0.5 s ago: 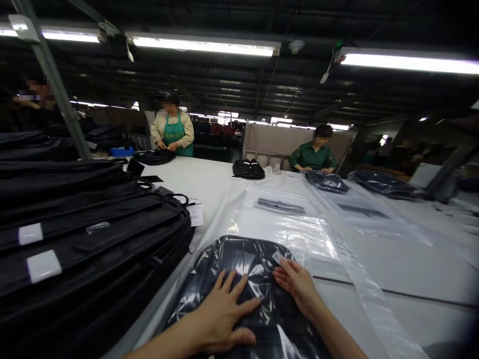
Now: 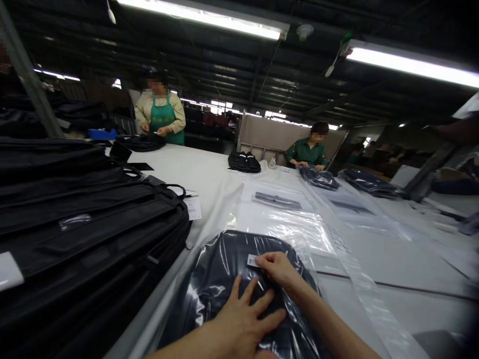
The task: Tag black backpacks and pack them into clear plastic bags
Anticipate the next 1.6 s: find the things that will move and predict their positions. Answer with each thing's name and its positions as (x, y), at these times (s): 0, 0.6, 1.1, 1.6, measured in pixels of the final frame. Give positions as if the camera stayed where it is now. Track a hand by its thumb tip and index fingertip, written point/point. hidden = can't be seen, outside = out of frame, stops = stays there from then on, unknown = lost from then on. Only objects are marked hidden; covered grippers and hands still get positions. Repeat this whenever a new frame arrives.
backpack wrapped in clear plastic: (239, 301) (243, 298) (247, 299) (251, 300)

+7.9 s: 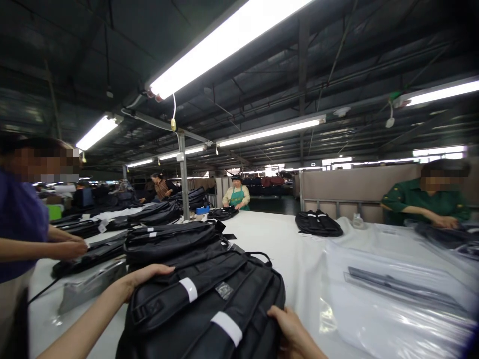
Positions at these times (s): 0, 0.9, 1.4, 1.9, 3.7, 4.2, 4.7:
black backpack with white strap bands: (208, 309) outside hidden hidden hidden outside outside

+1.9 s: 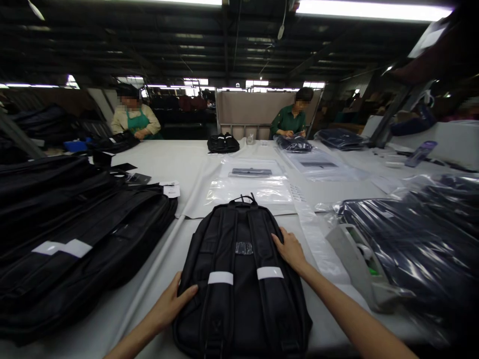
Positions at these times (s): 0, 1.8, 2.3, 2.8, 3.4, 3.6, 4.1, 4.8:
black backpack with white strap bands: (241, 274) (243, 278) (241, 249) (240, 228) (240, 228) (240, 228) (240, 227) (236, 227)
black and white hang tags: (249, 197) (249, 197) (249, 197) (249, 197) (249, 197) (249, 197) (249, 197) (254, 223)
left hand: (195, 283)/(193, 272) (203, 349)/(225, 338) unknown
right hand: (276, 236)/(281, 228) (298, 342)/(274, 324) unknown

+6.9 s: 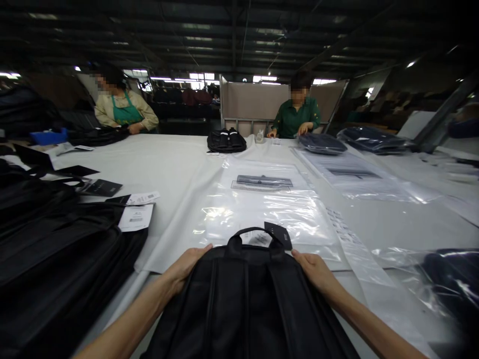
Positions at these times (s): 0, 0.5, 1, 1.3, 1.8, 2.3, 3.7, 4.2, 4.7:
black backpack with white strap bands: (239, 311) (253, 299) (256, 296) (257, 293) (260, 290) (263, 288) (256, 309) (265, 312) (262, 317)
black and white hang tags: (271, 236) (260, 235) (278, 239) (275, 244) (289, 247) (268, 235) (263, 264) (250, 306) hidden
left hand: (214, 244)/(216, 265) (250, 234)/(250, 227) (256, 231)/(259, 235) (252, 232)/(253, 240) (252, 232)/(255, 238) (252, 231)/(254, 240) (268, 254)/(260, 260) (245, 299)/(237, 305) (277, 304)/(288, 304)
right hand: (290, 249)/(301, 271) (276, 236)/(252, 226) (270, 239)/(261, 232) (275, 232)/(268, 236) (288, 238)/(263, 234) (290, 240)/(272, 245) (293, 243)/(295, 262) (302, 283)/(300, 297) (298, 289)/(299, 276)

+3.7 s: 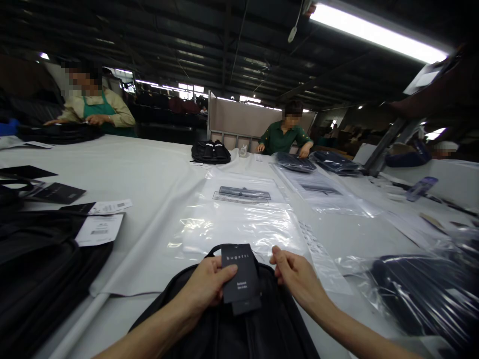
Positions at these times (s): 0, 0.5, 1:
black backpack with white strap bands: (232, 327) (240, 329) (238, 336)
black and white hang tags: (241, 277) (225, 323) hidden
left hand: (246, 267)/(239, 274) (221, 317)/(213, 324) (253, 320)/(263, 319)
right hand: (270, 255)/(271, 274) (277, 295)/(275, 310) (274, 301)/(275, 289)

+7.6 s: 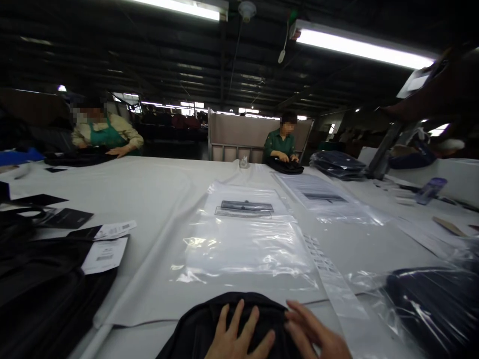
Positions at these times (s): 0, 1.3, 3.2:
black backpack with white strap bands: (236, 334) (235, 313) (235, 313)
left hand: outside/(275, 341) (237, 230)/(233, 237) unknown

